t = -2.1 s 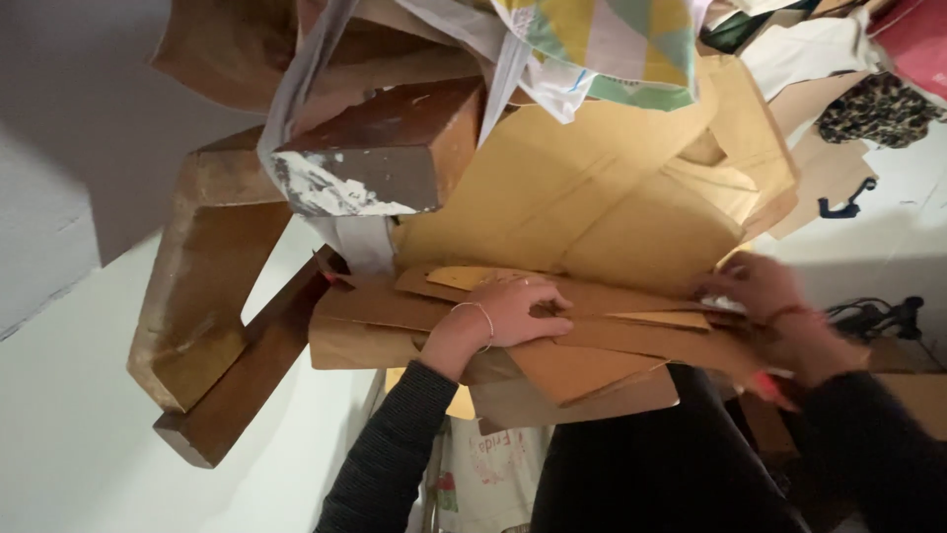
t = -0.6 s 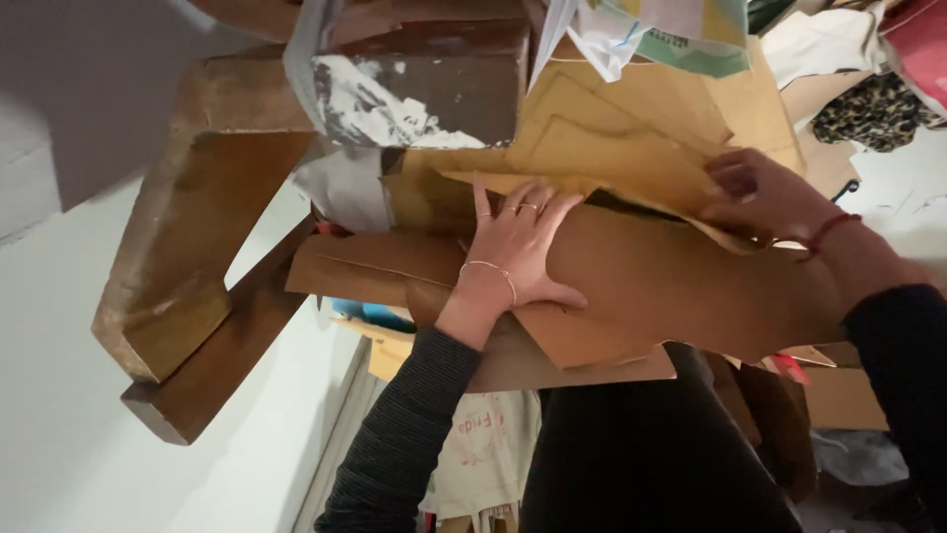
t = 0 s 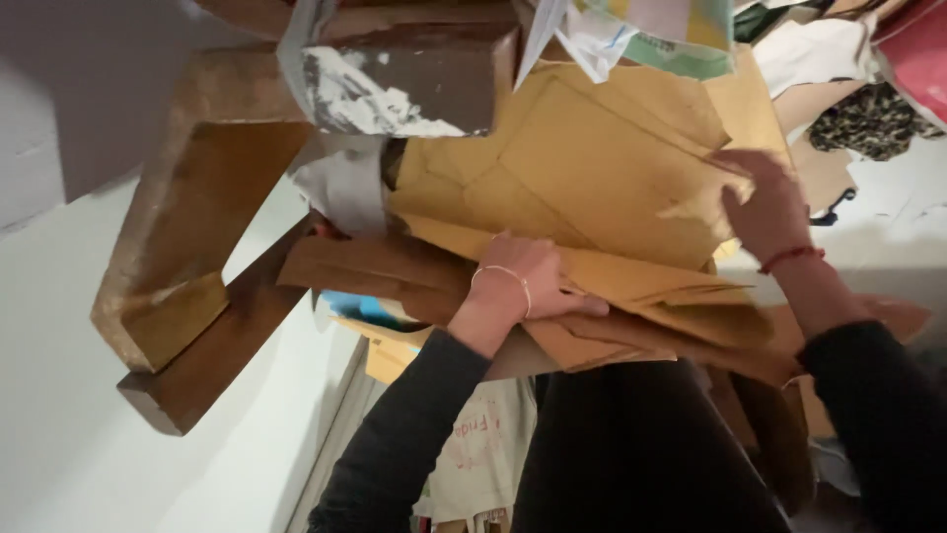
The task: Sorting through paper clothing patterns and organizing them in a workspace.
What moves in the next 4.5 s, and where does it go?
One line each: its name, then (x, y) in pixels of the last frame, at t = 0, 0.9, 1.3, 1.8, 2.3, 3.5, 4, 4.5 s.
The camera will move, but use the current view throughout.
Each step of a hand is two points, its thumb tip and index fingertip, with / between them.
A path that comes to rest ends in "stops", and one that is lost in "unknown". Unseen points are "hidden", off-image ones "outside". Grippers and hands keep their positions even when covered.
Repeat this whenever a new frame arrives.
stack of brown and tan paper patterns: (577, 303) (572, 326) (561, 320) (554, 318) (561, 313) (561, 305) (559, 308) (552, 308)
narrow tan pattern strip: hidden hidden hidden (618, 150) (618, 150) (615, 148) (859, 89) (826, 63)
large curved tan pattern sheet: (621, 278) (654, 327) (658, 346) (654, 341) (691, 345) hidden (715, 334) hidden
left hand: (606, 313)/(552, 276) (602, 342)/(559, 302) (594, 345)/(552, 314) (584, 336)/(571, 302) (601, 337)/(534, 286) (597, 318)/(543, 271) (597, 324)/(540, 281) (591, 313)/(539, 287)
right hand: (715, 195)/(702, 173) (693, 298)/(681, 287) (711, 114)/(737, 83) (689, 247)/(675, 243) (678, 253)/(650, 251) (644, 160)/(649, 153) (816, 117)/(813, 107) (540, 201)/(548, 173)

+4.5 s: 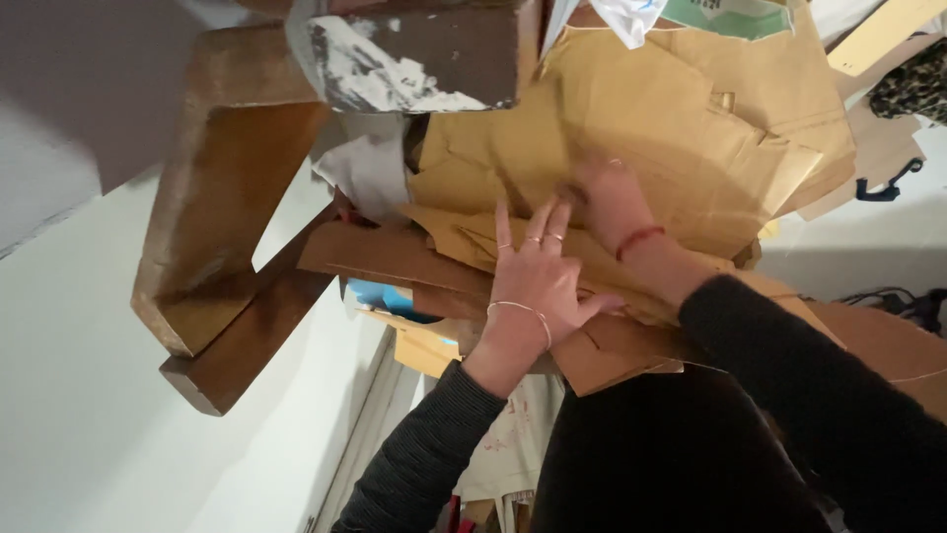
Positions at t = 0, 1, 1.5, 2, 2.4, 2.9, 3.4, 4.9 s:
stack of brown and tan paper patterns: (577, 303) (581, 305) (586, 315) (581, 307) (592, 310) (604, 302) (590, 300) (600, 305)
small angular tan pattern piece: hidden (566, 186) (566, 186) (570, 127) (531, 215) (558, 213) (552, 221) hidden
left hand: (617, 310)/(564, 282) (620, 318)/(570, 264) (631, 302)/(624, 290) (584, 277)/(569, 281) (581, 221)/(637, 179) (567, 259)/(571, 269) (567, 263)/(565, 273) (624, 309)/(643, 255)
right hand: (566, 193)/(574, 164) (698, 155)/(713, 144) (627, 309)/(595, 284) (647, 132)/(659, 123) (620, 261)/(606, 253) (714, 156)/(754, 131) (681, 174)/(691, 155) (651, 297)/(623, 271)

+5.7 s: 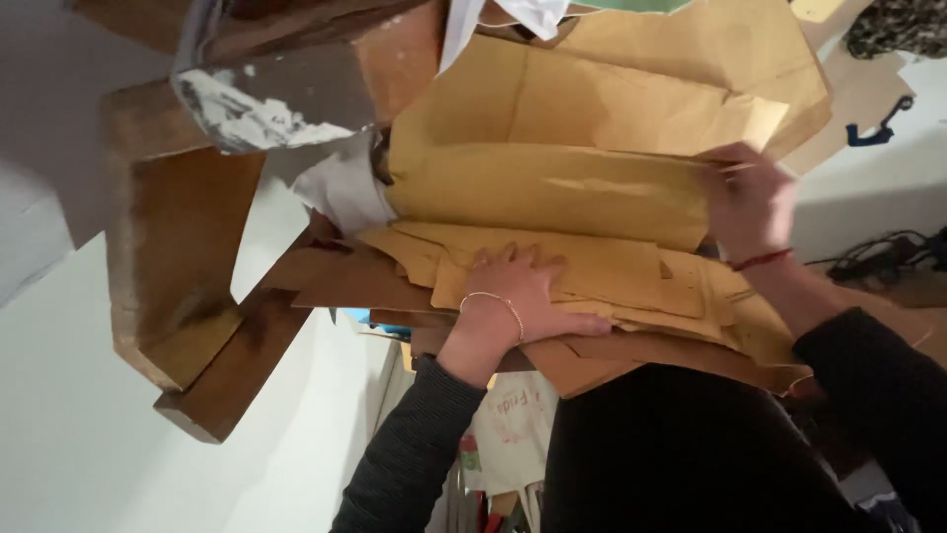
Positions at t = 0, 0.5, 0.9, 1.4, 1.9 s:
long tan pattern panel: (547, 192) (709, 100) outside stops
wide tan pattern sheet: (584, 104) (584, 104) (585, 140) (558, 202) (532, 250)

